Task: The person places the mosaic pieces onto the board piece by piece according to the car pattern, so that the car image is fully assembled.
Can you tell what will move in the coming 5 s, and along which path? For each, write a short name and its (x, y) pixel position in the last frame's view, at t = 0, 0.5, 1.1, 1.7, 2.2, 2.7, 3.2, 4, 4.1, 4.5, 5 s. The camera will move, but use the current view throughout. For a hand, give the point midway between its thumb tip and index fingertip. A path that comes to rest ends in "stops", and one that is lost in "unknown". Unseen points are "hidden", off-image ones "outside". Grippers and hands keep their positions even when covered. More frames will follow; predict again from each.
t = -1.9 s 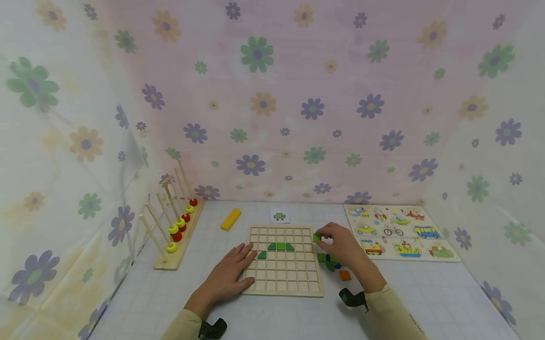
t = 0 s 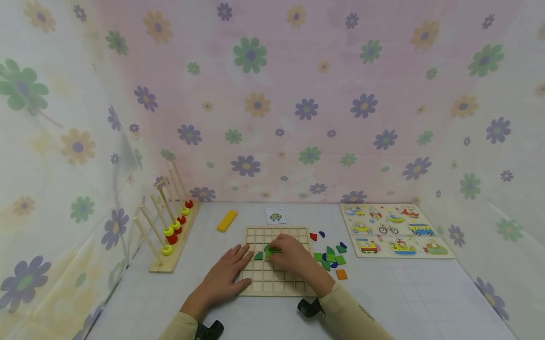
orange square tile: (341, 274) (341, 274) (341, 274) (341, 274) (341, 274) (341, 274) (341, 274) (341, 273) (341, 273) (341, 273) (334, 266)
right hand: (272, 256) (271, 258) (272, 258) (278, 251) (301, 245) (325, 249) (341, 263) (343, 277) (344, 277) (344, 278) (337, 269)

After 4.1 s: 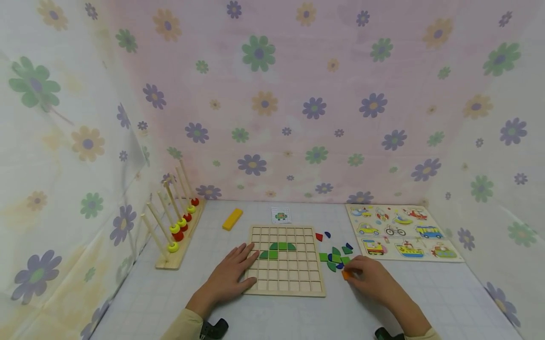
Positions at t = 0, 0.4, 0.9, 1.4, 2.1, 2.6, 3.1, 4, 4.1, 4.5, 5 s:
orange square tile: (347, 274) (347, 274) (339, 267) (330, 260) (315, 252) (308, 246) (302, 245) (293, 245) (293, 246) (288, 250) (284, 254)
right hand: (349, 279) (350, 279) (342, 270) (333, 263) (318, 255) (311, 251) (305, 249) (296, 248) (295, 249) (290, 253) (287, 257)

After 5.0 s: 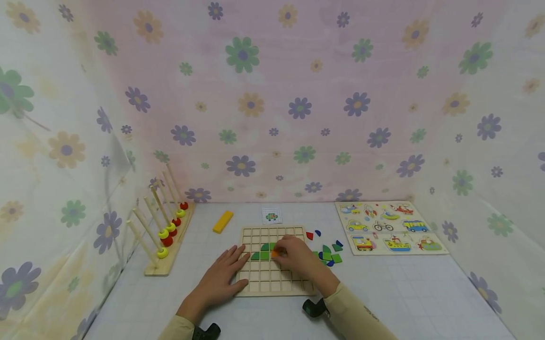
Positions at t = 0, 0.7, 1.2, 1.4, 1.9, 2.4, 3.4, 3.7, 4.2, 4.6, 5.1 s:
right hand: (278, 257) (277, 258) (278, 257) (283, 251) (311, 233) (314, 237) (317, 241) stops

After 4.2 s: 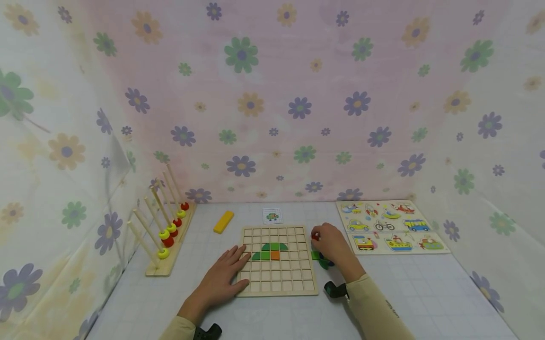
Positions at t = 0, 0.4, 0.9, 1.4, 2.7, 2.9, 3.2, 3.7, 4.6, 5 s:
red quarter-circle tile: (316, 235) (318, 234) (318, 234) (312, 233) (295, 241) (292, 244) (289, 247) (286, 253) stops
right hand: (317, 242) (320, 239) (319, 239) (313, 237) (296, 245) (293, 247) (291, 252) (286, 257) (287, 256) (298, 245)

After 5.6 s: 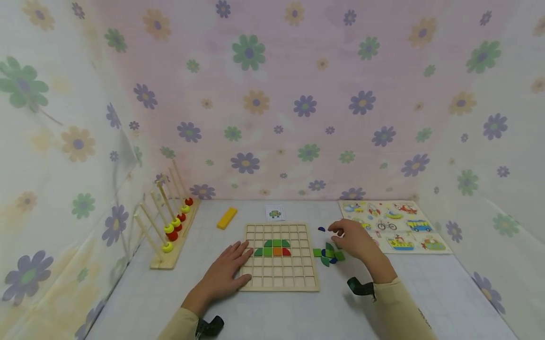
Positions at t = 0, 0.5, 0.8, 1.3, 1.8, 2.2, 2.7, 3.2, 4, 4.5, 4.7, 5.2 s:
dark green quarter-circle tile: (340, 245) (340, 244) (340, 244) (340, 242) (337, 237) (331, 235) (321, 235) (309, 243) (299, 250) stops
right hand: (335, 236) (346, 247) (345, 248) (343, 247) (342, 240) (335, 238) (326, 239) (313, 247) (302, 253) stops

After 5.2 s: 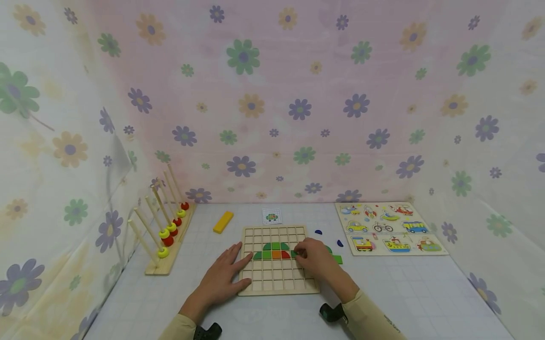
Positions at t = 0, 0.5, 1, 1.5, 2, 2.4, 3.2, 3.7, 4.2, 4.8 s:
dark green quarter-circle tile: (329, 249) (329, 249) (329, 249) (329, 249) (329, 248) (329, 243) (331, 241) (328, 242) (316, 236) (302, 243)
right hand: (299, 257) (300, 257) (324, 241) (332, 249) (331, 250) (331, 246) (332, 244) (332, 246) (322, 241) (306, 246)

